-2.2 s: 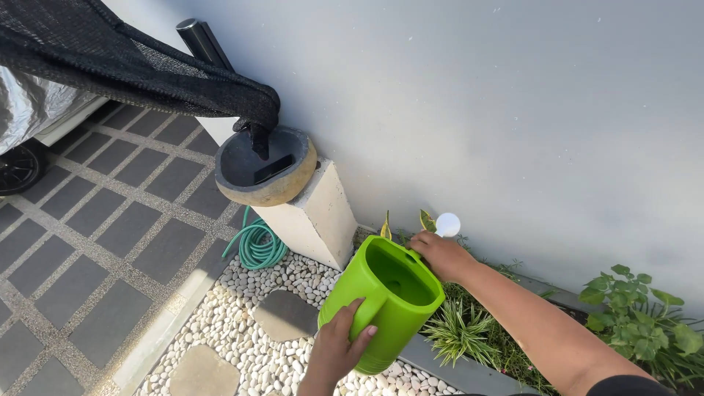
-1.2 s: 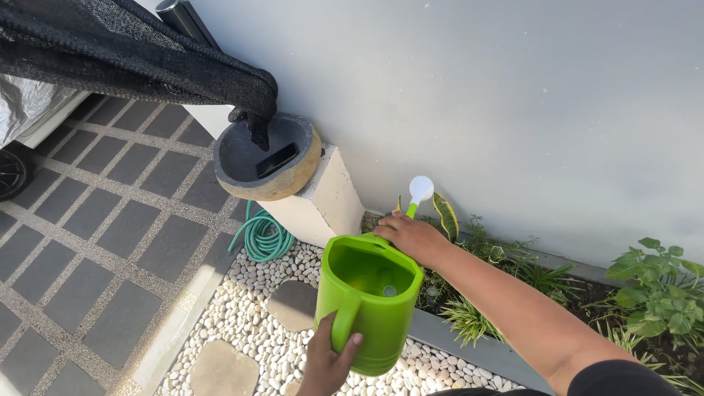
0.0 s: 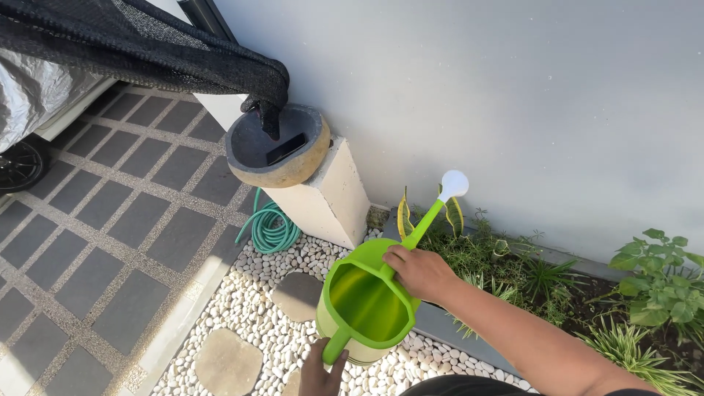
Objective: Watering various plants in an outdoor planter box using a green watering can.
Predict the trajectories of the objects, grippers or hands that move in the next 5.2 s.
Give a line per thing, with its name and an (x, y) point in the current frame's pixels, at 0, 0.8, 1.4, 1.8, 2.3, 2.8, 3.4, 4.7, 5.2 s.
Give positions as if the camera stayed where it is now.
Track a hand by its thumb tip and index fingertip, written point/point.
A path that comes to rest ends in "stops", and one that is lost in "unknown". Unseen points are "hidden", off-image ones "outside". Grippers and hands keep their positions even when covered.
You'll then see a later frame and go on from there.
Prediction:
green watering can: (370, 299) (374, 304) (413, 288) (413, 302) (420, 297) (410, 279) (424, 280) (475, 280) (493, 273)
left hand: (346, 353)/(332, 341) (364, 320)/(359, 298) (373, 312)/(367, 299) (413, 296)/(406, 274) (391, 319)/(380, 308) (386, 327)/(376, 318) (408, 307)/(393, 292) (442, 307)/(434, 298) (452, 300)/(447, 281)
right hand: (396, 275)/(387, 256) (425, 284)/(414, 267) (466, 272)/(450, 264) (452, 293)/(446, 275) (469, 274)/(449, 263) (452, 250)/(439, 236) (467, 269)/(462, 247) (528, 263)/(518, 247) (554, 260)/(543, 242)

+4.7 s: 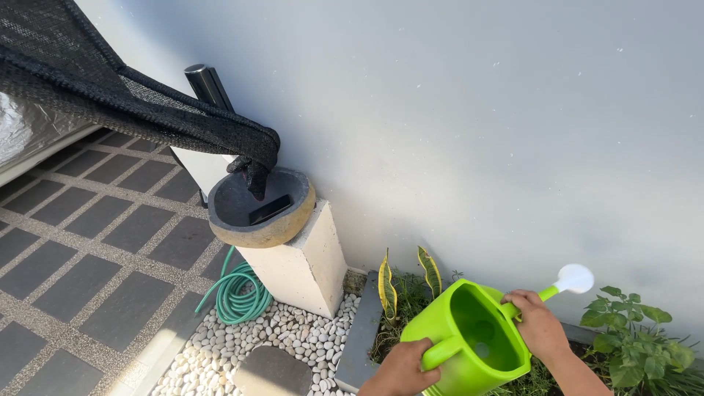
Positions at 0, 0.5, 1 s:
green watering can: (468, 339) (485, 330) (507, 335)
left hand: (441, 369)/(431, 360) (451, 360)/(442, 340) (514, 341)/(516, 308)
right hand: (514, 320)/(502, 304) (538, 316)/(526, 298) (553, 330)/(546, 315)

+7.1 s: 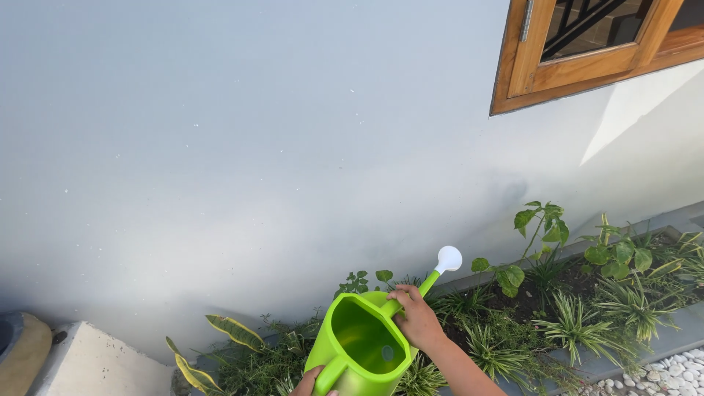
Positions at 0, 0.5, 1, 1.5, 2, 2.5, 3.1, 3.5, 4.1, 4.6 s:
green watering can: (363, 346) (354, 349) (359, 348) (346, 359) (343, 364) (371, 349) (400, 354) (404, 359) (382, 350) (358, 365)
left hand: (339, 386)/(328, 362) (347, 381)/(336, 349) (328, 395)/(313, 386) (338, 379)/(338, 348) (328, 389)/(321, 366) outside/(332, 384) (398, 366)/(390, 345) (413, 368)/(402, 344) outside/(350, 391) outside/(339, 368)
right hand: (398, 316)/(389, 299) (392, 323)/(383, 307) (393, 323)/(385, 304) (387, 351)/(386, 337) (386, 348)/(379, 335) (405, 327)/(394, 308) (445, 340)/(439, 325) (443, 344)/(438, 330) (414, 320)/(400, 304) (398, 327)/(385, 314)

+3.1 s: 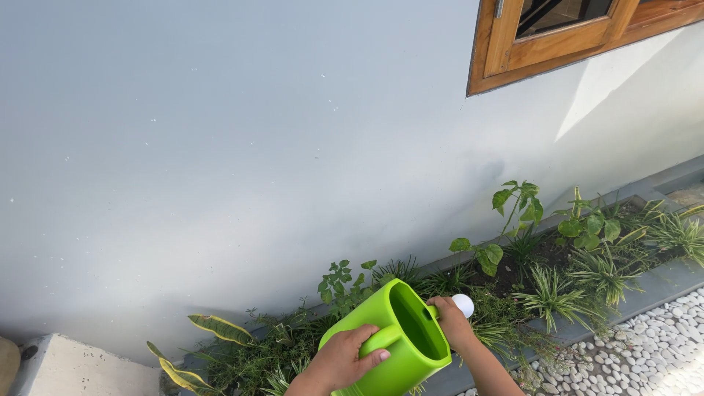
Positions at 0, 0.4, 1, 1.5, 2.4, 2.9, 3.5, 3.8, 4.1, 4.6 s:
green watering can: (388, 339) (392, 343) (371, 337) (348, 353) (319, 352) (310, 365) (342, 346) (371, 333) (381, 332) (372, 345)
left hand: (386, 353)/(378, 332) (401, 354)/(389, 331) outside/(341, 378) (341, 389)/(329, 359) outside outside/(298, 377) (321, 383)/(306, 378) (338, 375)/(327, 363) (345, 371)/(340, 354) (357, 367)/(360, 346)
right hand: (431, 321)/(424, 307) (429, 325)/(424, 312) (400, 305)/(386, 290) (386, 312)/(372, 300) (350, 331)/(342, 314) (341, 359)/(340, 345) (377, 330)/(365, 319) (398, 319)/(380, 310) (417, 318)/(404, 308) (411, 338)/(407, 332)

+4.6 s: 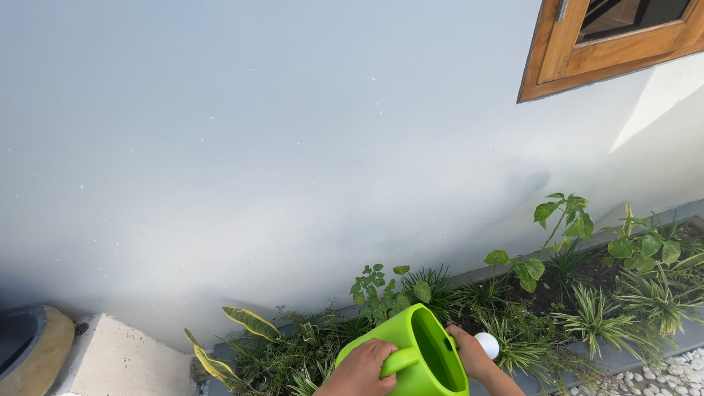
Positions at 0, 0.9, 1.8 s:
green watering can: (407, 354) (379, 354) (333, 374)
left hand: (393, 376)/(396, 354) outside outside/(317, 392)
right hand: (446, 350)/(442, 344) (410, 333)/(392, 324) (383, 351)/(370, 336)

